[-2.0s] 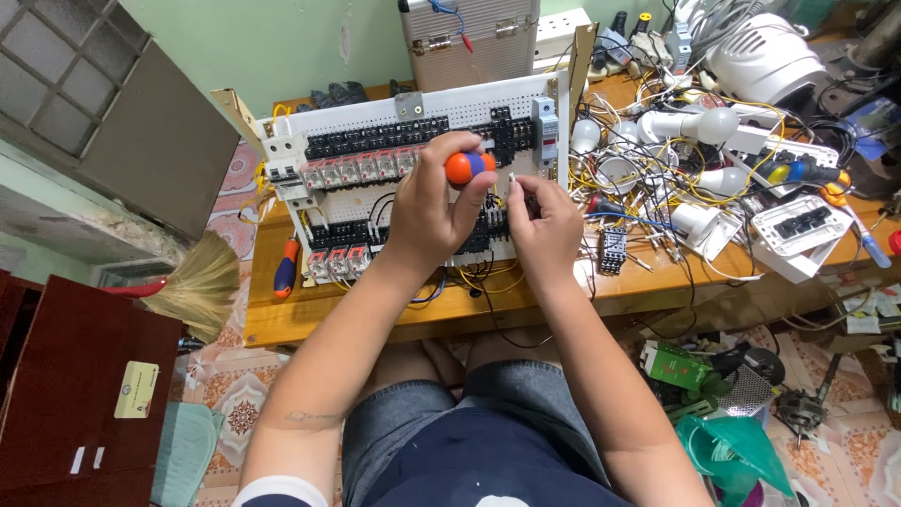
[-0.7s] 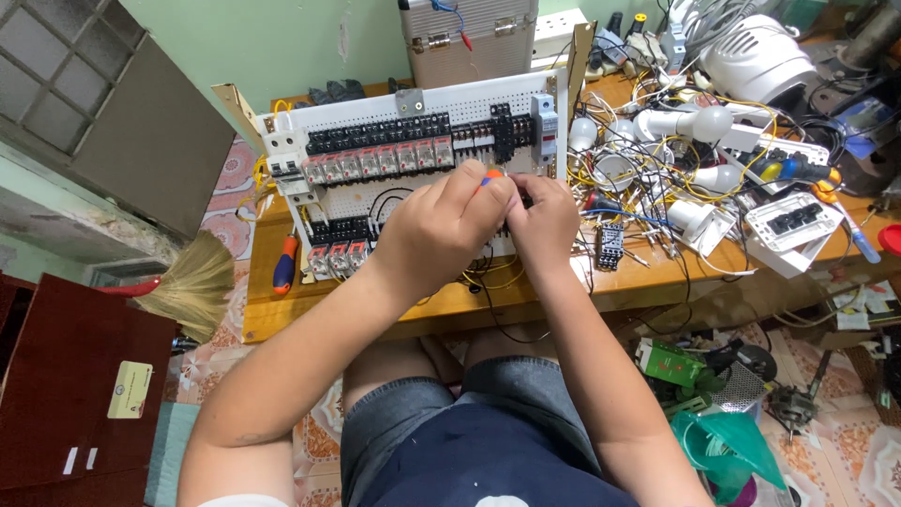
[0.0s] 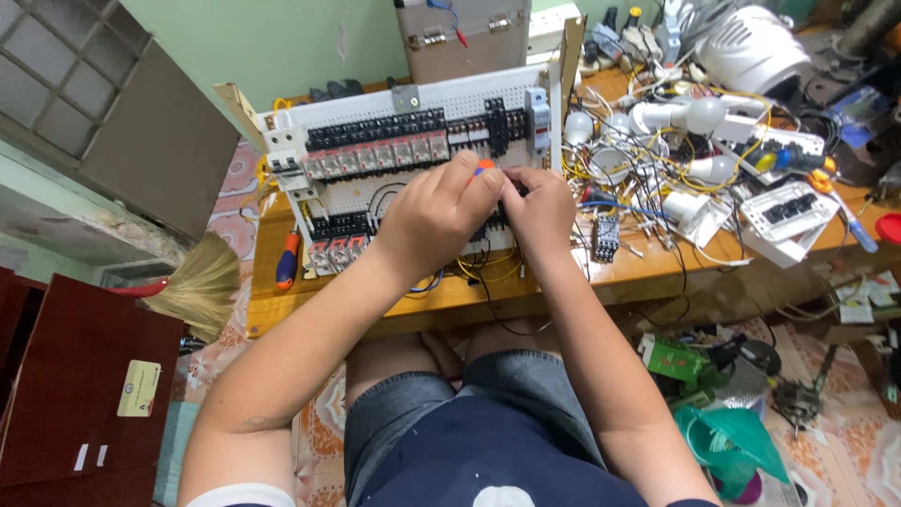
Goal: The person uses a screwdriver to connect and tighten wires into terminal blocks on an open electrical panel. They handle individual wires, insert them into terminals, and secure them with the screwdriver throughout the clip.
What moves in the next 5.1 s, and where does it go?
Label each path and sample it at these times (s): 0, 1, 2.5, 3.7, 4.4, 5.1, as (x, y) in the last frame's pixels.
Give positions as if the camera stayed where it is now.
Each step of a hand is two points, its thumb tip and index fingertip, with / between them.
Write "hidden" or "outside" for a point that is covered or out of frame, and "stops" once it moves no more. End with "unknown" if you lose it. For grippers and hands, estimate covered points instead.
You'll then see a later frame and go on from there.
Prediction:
orange and blue screwdriver: (484, 168) (487, 175) hidden (505, 177) (494, 165) (509, 173)
left hand: (491, 183)/(486, 183) (490, 196)/(496, 189) (508, 176)/(516, 157) (524, 201)/(534, 144) (519, 189)/(531, 127) (512, 183)/(517, 133)
right hand: (498, 176)/(500, 173) (497, 180)/(500, 177) (509, 185)/(517, 197) (505, 188)/(508, 189) (512, 182)/(516, 196) (496, 171)/(501, 173)

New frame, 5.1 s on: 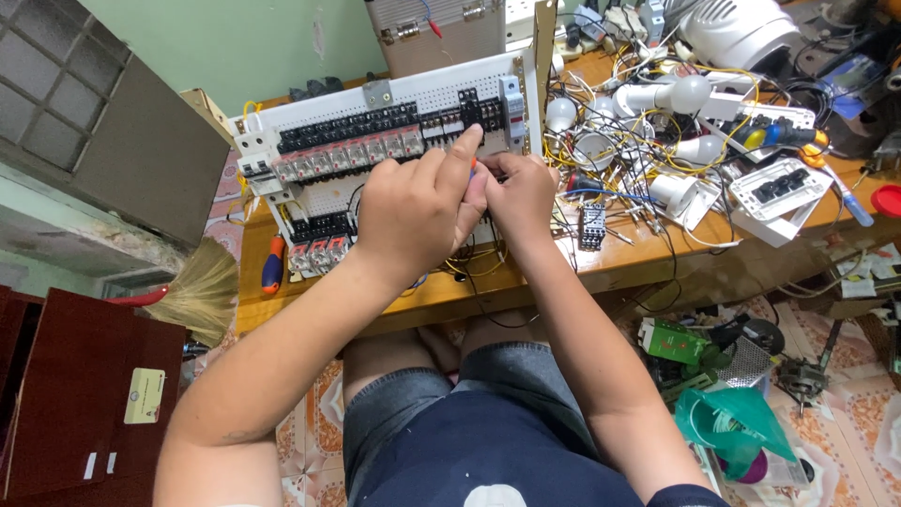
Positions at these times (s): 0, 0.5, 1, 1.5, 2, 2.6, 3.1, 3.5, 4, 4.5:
orange and blue screwdriver: (474, 166) (472, 164) (470, 160) (469, 157) (463, 161) (423, 169) (439, 167) (443, 167) (458, 163) hidden
left hand: (479, 177)/(479, 124) (479, 179)/(483, 119) (466, 197)/(517, 129) (502, 183)/(504, 119) (476, 186)/(488, 147) (432, 185)/(415, 148) (444, 177)/(429, 161) (447, 176)/(433, 161) (470, 183)/(470, 170) (478, 169)/(520, 110)
right hand: (474, 164)/(478, 165) (475, 165)/(478, 163) (483, 166)/(485, 183) (477, 167)/(484, 176) (489, 168)/(489, 176) (467, 161)/(473, 159) (470, 164)/(476, 163) (470, 164)/(476, 163) (480, 165)/(480, 162) (489, 166)/(494, 188)

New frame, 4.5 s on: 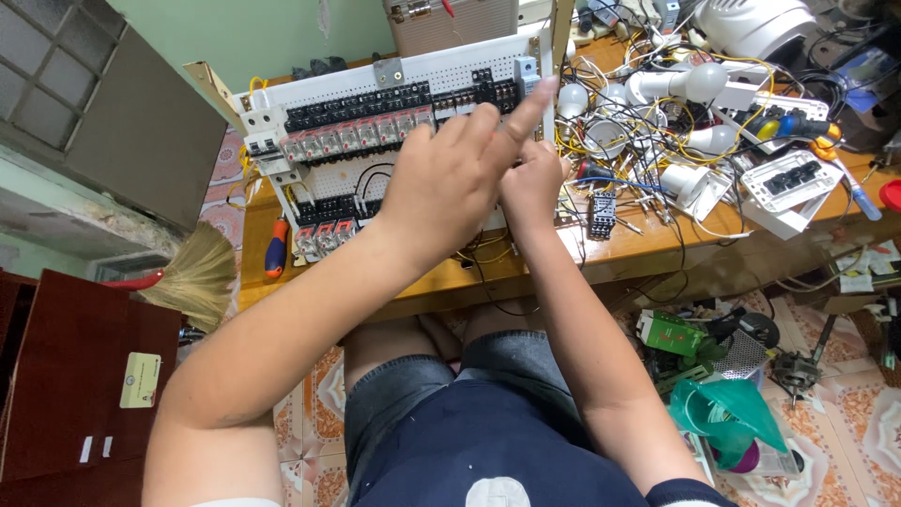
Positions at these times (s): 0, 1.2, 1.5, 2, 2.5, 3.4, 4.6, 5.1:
orange and blue screwdriver: hidden (485, 140) (491, 134) hidden hidden (479, 142) (483, 154) (437, 157)
left hand: (495, 151)/(543, 90) (501, 147)/(533, 101) (488, 148)/(519, 127) (492, 152)/(527, 124) (481, 155)/(517, 125) (494, 159)/(501, 145) (495, 167)/(495, 109) (419, 177)/(424, 147)
right hand: (500, 151)/(505, 173) (486, 149)/(486, 142) (489, 150)/(492, 143) (483, 143)/(491, 136) (483, 139)/(497, 134) (477, 142)/(500, 134) (489, 151)/(497, 152) (493, 160)/(502, 144)

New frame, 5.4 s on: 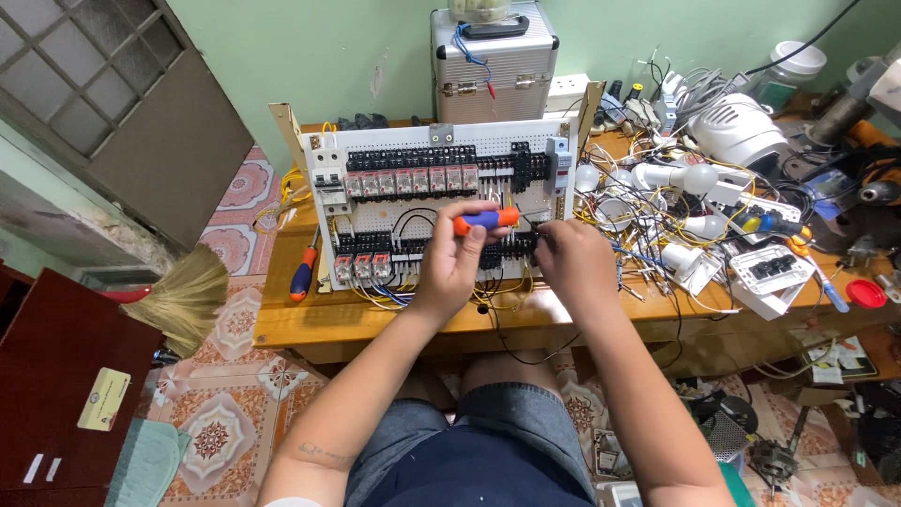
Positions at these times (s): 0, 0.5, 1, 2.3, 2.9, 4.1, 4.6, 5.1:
orange and blue screwdriver: (501, 217) (485, 218) (483, 209) (479, 217) (494, 220) (483, 214) (471, 223) (470, 226)
short black wire with white ends: (534, 225) (536, 214) (536, 207) (532, 210) (533, 216) (530, 217) stops
left hand: (477, 227)/(484, 210) (446, 212)/(454, 203) (437, 205)/(448, 201) (448, 214)/(443, 207) (474, 236)/(460, 226) (459, 205)/(455, 198) (446, 223)/(435, 208) (442, 230)/(429, 214)
right hand: (541, 244)/(540, 234) (543, 204)/(544, 201) (543, 206)/(542, 199) (543, 199)/(538, 195) (528, 220)/(534, 214) (525, 230)/(529, 222) stops

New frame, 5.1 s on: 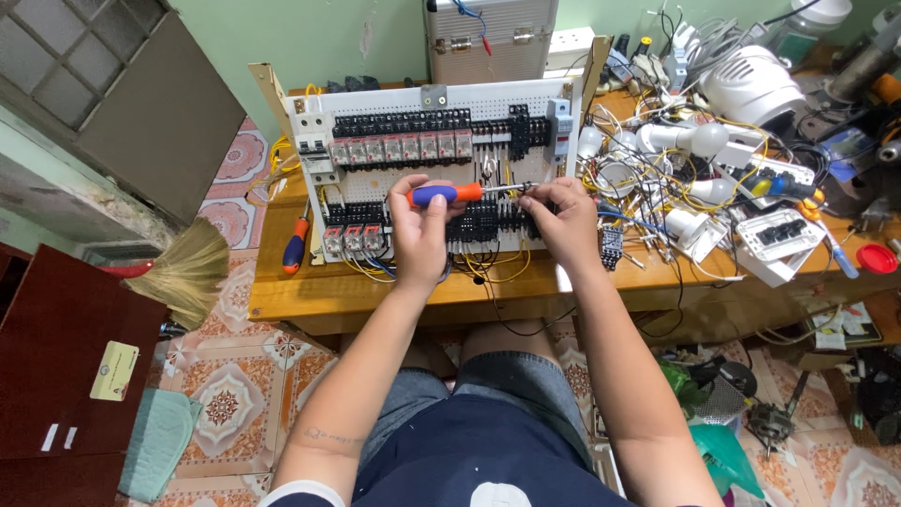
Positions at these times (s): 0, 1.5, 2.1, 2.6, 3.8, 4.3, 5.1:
orange and blue screwdriver: (466, 193) (531, 239) (532, 250) (535, 244) (529, 246) (525, 236) (529, 244)
left hand: (436, 198)/(422, 182) (533, 275)/(558, 256) (539, 294)/(559, 282) (548, 277)/(552, 261) (569, 289)/(559, 235) (549, 263)/(555, 218) (553, 287)/(560, 231)

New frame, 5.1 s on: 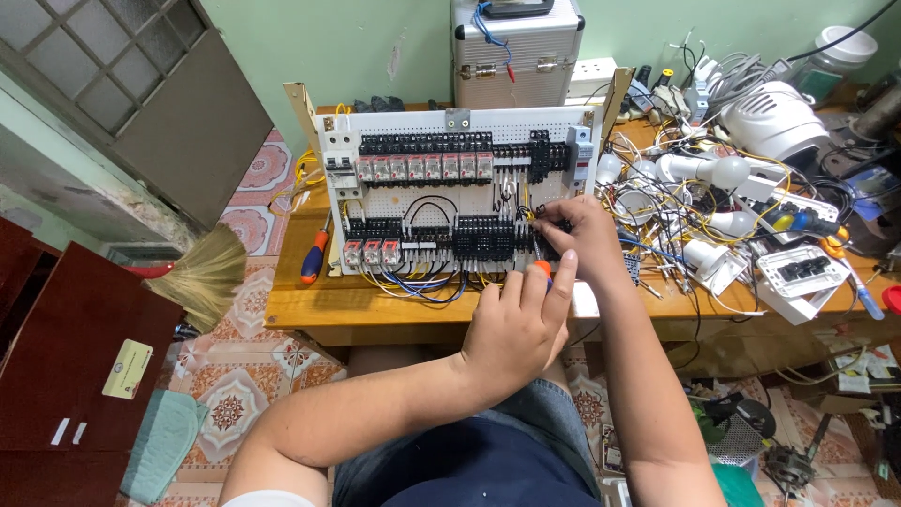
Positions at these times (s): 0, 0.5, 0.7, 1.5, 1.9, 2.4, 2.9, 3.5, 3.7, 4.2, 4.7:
left hand: (564, 310)/(574, 254) (560, 304)/(559, 252) (563, 303)/(567, 253) (566, 310)/(565, 270) (564, 311)/(583, 258) (570, 305)/(575, 258) (563, 306)/(582, 263) (561, 305)/(563, 264) (570, 307)/(566, 253) (554, 316)/(565, 272) (557, 318)/(566, 277)

